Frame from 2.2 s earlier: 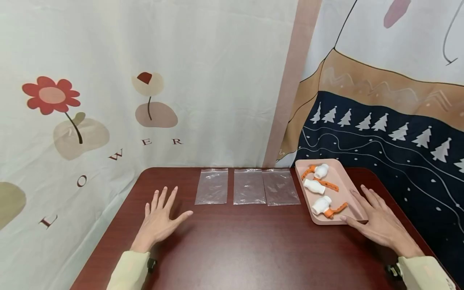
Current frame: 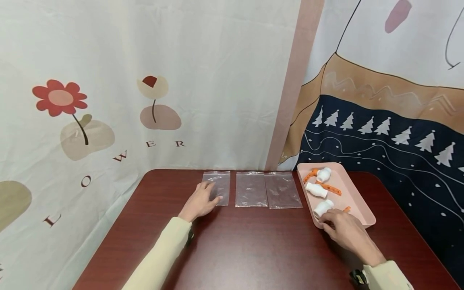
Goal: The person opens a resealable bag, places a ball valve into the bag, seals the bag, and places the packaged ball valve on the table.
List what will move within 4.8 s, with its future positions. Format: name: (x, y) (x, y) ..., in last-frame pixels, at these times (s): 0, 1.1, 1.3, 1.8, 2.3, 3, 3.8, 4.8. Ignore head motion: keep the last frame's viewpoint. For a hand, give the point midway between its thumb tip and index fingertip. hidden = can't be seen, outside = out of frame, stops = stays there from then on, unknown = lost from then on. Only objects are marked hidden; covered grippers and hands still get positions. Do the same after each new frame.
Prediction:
clear resealable plastic bag: (216, 188) (214, 190) (214, 191) (213, 196) (212, 201) (212, 206) stops
left hand: (212, 190) (216, 194) (216, 195) (215, 202) (213, 208) (213, 213) (200, 191) (200, 192)

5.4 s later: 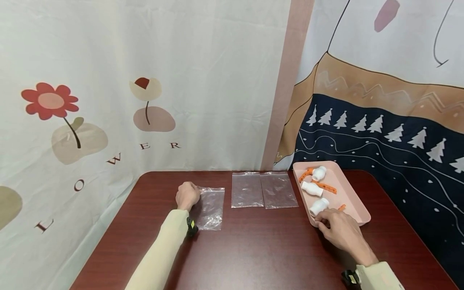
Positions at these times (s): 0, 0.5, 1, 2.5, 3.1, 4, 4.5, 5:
clear resealable plastic bag: (208, 209) (208, 207) (213, 206) (233, 207) (251, 212) (262, 216) (262, 216) (265, 219)
left hand: (191, 192) (191, 187) (195, 182) (222, 183) (242, 191) (255, 192) (253, 190) (259, 200)
right hand: (311, 225) (311, 225) (311, 225) (305, 219) (288, 205) (265, 202) stops

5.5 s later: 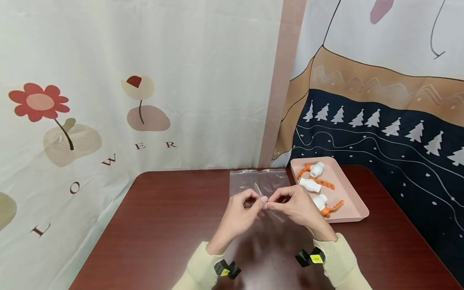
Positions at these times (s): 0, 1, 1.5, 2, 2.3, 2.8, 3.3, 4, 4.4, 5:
left hand: (260, 202) (259, 202) (258, 201) (256, 202) (255, 206) (255, 210) (247, 211) (230, 217) (237, 208) (247, 202)
right hand: (260, 206) (257, 204) (256, 205) (257, 202) (259, 205) (260, 210) (268, 208) (273, 211) (271, 211) (270, 206)

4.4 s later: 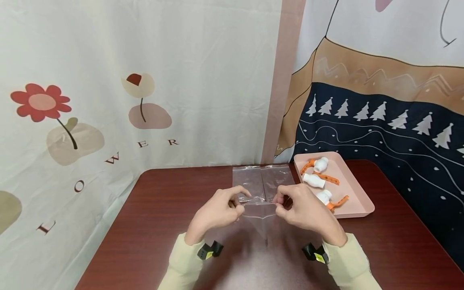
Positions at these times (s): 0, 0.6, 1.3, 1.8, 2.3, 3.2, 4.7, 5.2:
clear resealable plastic bag: (262, 219) (263, 215) (262, 215) (257, 213) (254, 208) stops
left hand: (239, 205) (249, 200) (251, 200) (243, 196) (239, 193) stops
right hand: (273, 208) (272, 203) (276, 202) (268, 202) (280, 187) (325, 198) (322, 195) (321, 189)

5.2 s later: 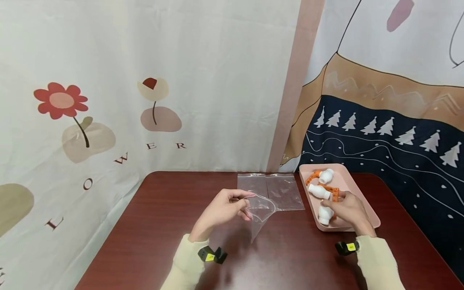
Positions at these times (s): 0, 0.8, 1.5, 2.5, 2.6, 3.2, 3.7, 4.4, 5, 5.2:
white ball valve with orange handle: (328, 211) (318, 195) (300, 190) (277, 202) (275, 205) (273, 212) (270, 212) (267, 211) (263, 216) (258, 221)
left hand: (246, 201) (246, 201) (246, 201) (250, 204) (250, 204) (253, 205) (255, 205) (252, 200) (251, 198) (251, 197)
right hand: (327, 199) (317, 185) (299, 181) (272, 197) (270, 201) (266, 209) (263, 210) (260, 209) stops

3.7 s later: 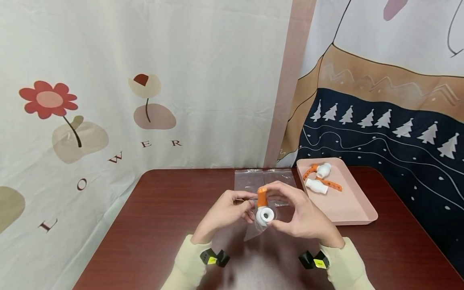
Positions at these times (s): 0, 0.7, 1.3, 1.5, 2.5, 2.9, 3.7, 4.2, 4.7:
clear resealable plastic bag: (254, 217) (251, 214) (249, 213) (253, 214) (253, 215) (252, 223) (264, 220) (267, 215) (267, 210)
white ball valve with orange handle: (264, 211) (261, 210) (258, 215) (253, 220) (251, 222) (254, 228) (269, 222) (271, 221) (266, 218)
left hand: (251, 202) (248, 197) (247, 196) (247, 194) (242, 198) (231, 201) (242, 208) (244, 210) (245, 200)
right hand: (259, 207) (256, 206) (254, 209) (254, 207) (251, 219) (257, 222) (268, 210) (275, 202) (278, 196)

